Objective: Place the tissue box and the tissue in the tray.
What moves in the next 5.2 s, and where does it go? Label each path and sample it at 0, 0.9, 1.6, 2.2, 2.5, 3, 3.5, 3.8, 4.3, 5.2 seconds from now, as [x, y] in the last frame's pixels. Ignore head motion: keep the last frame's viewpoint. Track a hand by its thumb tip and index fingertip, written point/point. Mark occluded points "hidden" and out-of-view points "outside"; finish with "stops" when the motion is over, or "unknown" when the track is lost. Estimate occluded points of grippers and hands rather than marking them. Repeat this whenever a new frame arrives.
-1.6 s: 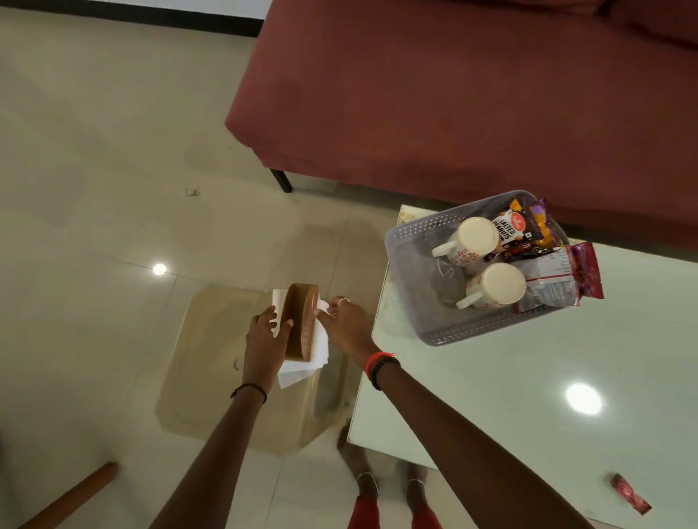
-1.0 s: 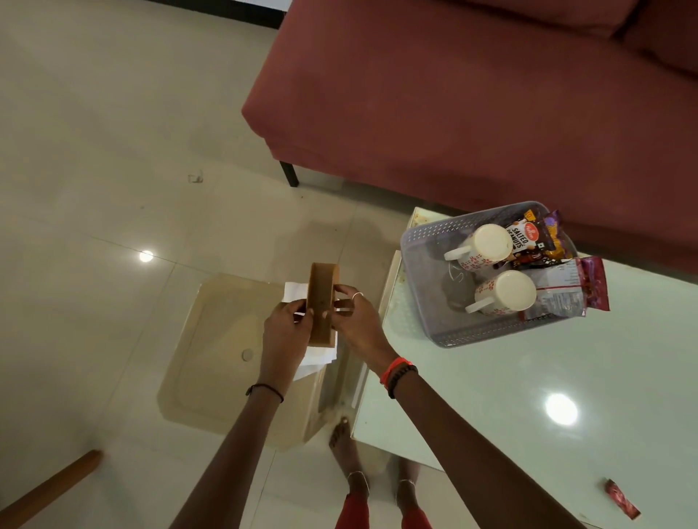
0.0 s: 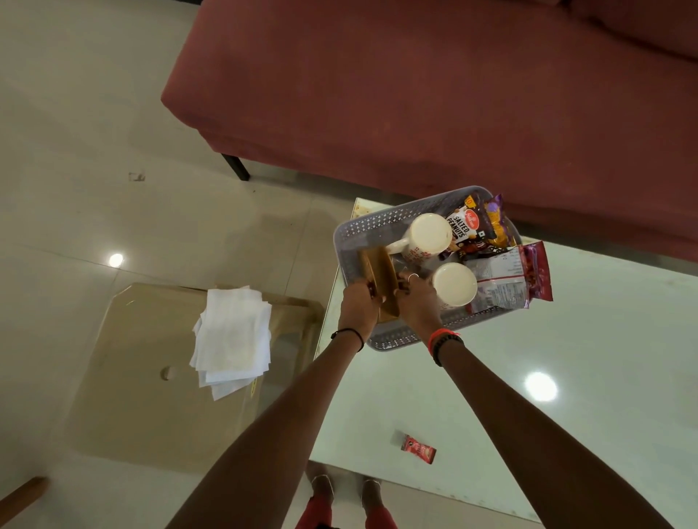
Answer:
stack of white tissues: [232, 339] [219, 339] [233, 338] [247, 356] [289, 362] [357, 361] [392, 342] [384, 320] [380, 288] [385, 290]
left hand: [381, 296]/[378, 294] [246, 310]/[245, 297] [222, 343]/[218, 350] [240, 362]/[222, 332] [277, 375]/[279, 327] [330, 351]/[334, 331] [365, 324]/[361, 311] [363, 291]/[359, 294] [374, 262]/[359, 259] [352, 238]/[353, 241]
right hand: [401, 291]/[397, 281] [314, 299]/[309, 301] [242, 343]/[263, 340] [260, 366]/[273, 331] [302, 377]/[317, 318] [373, 367]/[383, 345] [407, 354]/[414, 341] [404, 336]/[404, 332] [394, 322]/[392, 320] [406, 322]/[406, 326]

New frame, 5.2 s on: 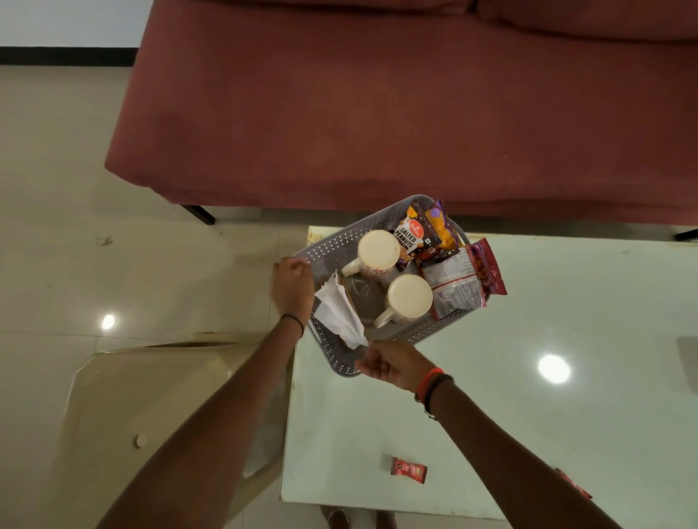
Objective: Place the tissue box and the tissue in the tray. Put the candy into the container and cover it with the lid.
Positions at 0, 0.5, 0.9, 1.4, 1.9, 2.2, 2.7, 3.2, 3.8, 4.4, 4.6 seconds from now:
gray perforated plastic tray: [387, 284] [384, 285] [383, 285] [389, 302] [404, 380] [422, 454] outside outside [668, 410] [617, 370] [614, 365]
left hand: [301, 270]/[304, 272] [315, 308]/[314, 307] [314, 316]/[317, 308] [311, 333]/[320, 323] [307, 385]/[313, 372] [298, 479]/[303, 452] outside [530, 508]/[539, 490] [560, 401]/[571, 382] [529, 359]/[531, 345] [529, 357]/[522, 342]
right hand: [368, 343]/[368, 347] [488, 220]/[482, 221] [468, 231]/[463, 232] [480, 264]/[473, 264] [530, 351]/[514, 354] [579, 435]/[557, 426] outside outside outside outside outside

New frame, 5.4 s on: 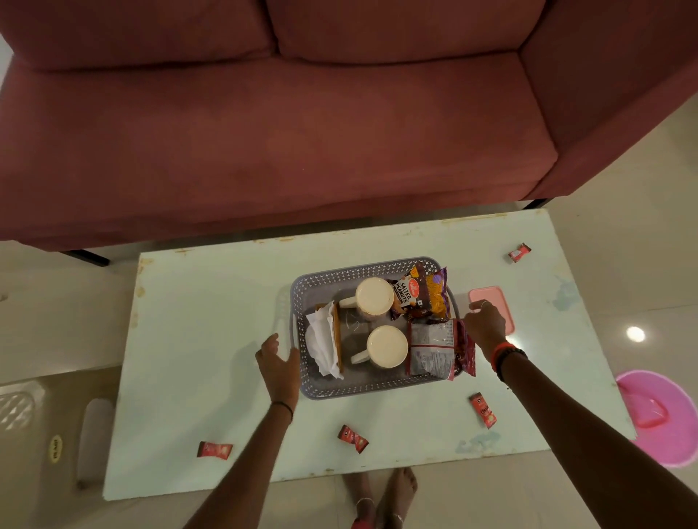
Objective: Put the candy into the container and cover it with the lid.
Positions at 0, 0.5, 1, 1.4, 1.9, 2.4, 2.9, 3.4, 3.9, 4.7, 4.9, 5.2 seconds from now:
pink container lid: [492, 308] [492, 308] [492, 308] [490, 311] [488, 312] [490, 311] [497, 312] [534, 336] [527, 367] stops
red wrapped candy: [352, 438] [352, 438] [352, 438] [352, 438] [352, 438] [352, 438] [352, 438] [352, 438] [352, 438] [342, 433] [346, 430] [412, 433]
red wrapped candy: [482, 410] [482, 410] [482, 410] [482, 410] [482, 410] [482, 410] [482, 410] [482, 410] [482, 410] [478, 399] [492, 383] [512, 327]
left hand: [296, 354]/[280, 339] [428, 373]/[415, 356] [518, 364]/[516, 364] [482, 325]/[466, 324] [480, 322]/[473, 323] [477, 321]/[482, 328] [474, 322]/[482, 331] [498, 356]/[490, 363] [501, 394]/[494, 394] [363, 434]/[339, 438] [361, 436]/[346, 437] [430, 442]/[417, 431]
right hand: [469, 317]/[472, 307] [517, 344]/[514, 326] [545, 329]/[528, 317] [496, 303]/[501, 280] [499, 301]/[501, 287] [504, 297]/[502, 281] [514, 296]/[515, 288] [557, 348]/[564, 352] [533, 393]/[533, 393] [494, 413]/[477, 395] [502, 392]/[500, 382] [522, 334]/[517, 329]

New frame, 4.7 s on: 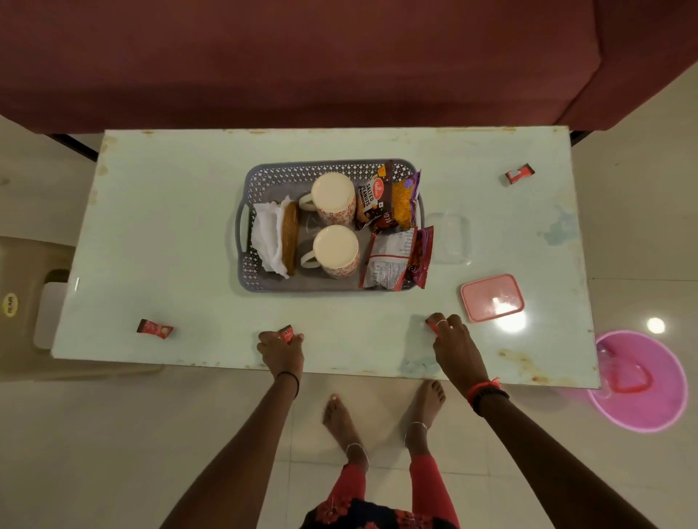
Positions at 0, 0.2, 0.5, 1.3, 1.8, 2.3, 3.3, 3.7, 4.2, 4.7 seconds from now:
red wrapped candy: [155, 328] [155, 328] [155, 328] [155, 328] [155, 328] [155, 328] [155, 328] [155, 330] [168, 319] [205, 287]
red wrapped candy: [285, 335] [289, 334] [351, 342] [473, 224] [464, 236] [461, 241] stops
red wrapped candy: [433, 324] [451, 308] [487, 250] [479, 241] [474, 237] stops
red wrapped candy: [519, 173] [519, 173] [519, 173] [519, 173] [517, 181] [497, 214] [465, 225] stops
left hand: [305, 339]/[280, 340] [302, 340]/[287, 339] [365, 351]/[356, 341] [488, 226]/[470, 218] [478, 215]/[465, 212] [475, 237]/[468, 230] [196, 342]/[188, 325] [170, 335]/[157, 318] [171, 329]/[179, 327] [221, 291]/[223, 286]
right hand: [445, 337]/[432, 318] [456, 316]/[457, 306] [492, 255]/[490, 251] [541, 196]/[532, 201] [535, 188]/[518, 178] [497, 210]/[500, 218] [444, 289]/[445, 269] [435, 284]/[436, 267] [461, 272]/[456, 259] [508, 259]/[499, 251]

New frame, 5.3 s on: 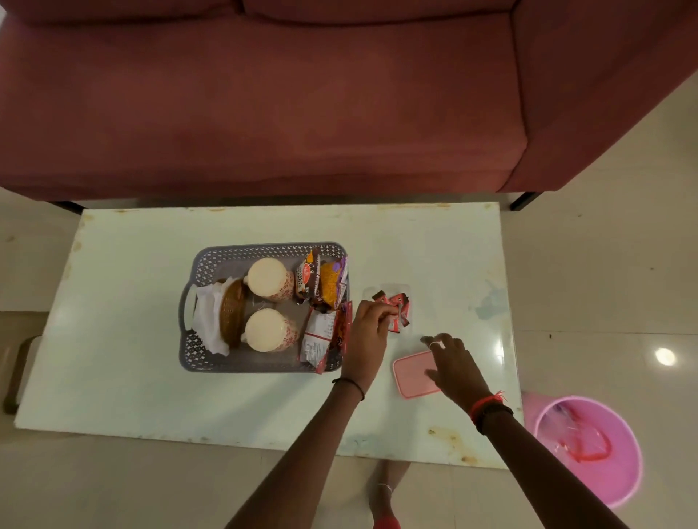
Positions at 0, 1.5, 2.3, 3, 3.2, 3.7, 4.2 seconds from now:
pink container lid: [421, 373] [438, 310] [404, 307] stops
left hand: [389, 313]/[395, 310] [383, 323]/[378, 307] [387, 314]/[387, 315] [403, 327]/[393, 283] [399, 316]/[392, 279] [398, 319]/[394, 280] [399, 325]/[394, 282]
right hand: [430, 371]/[426, 334] [439, 318]/[455, 305] [416, 307]/[421, 324] [414, 309]/[417, 324] [416, 303]/[420, 296] [432, 287]/[422, 286] [427, 324]/[424, 321]

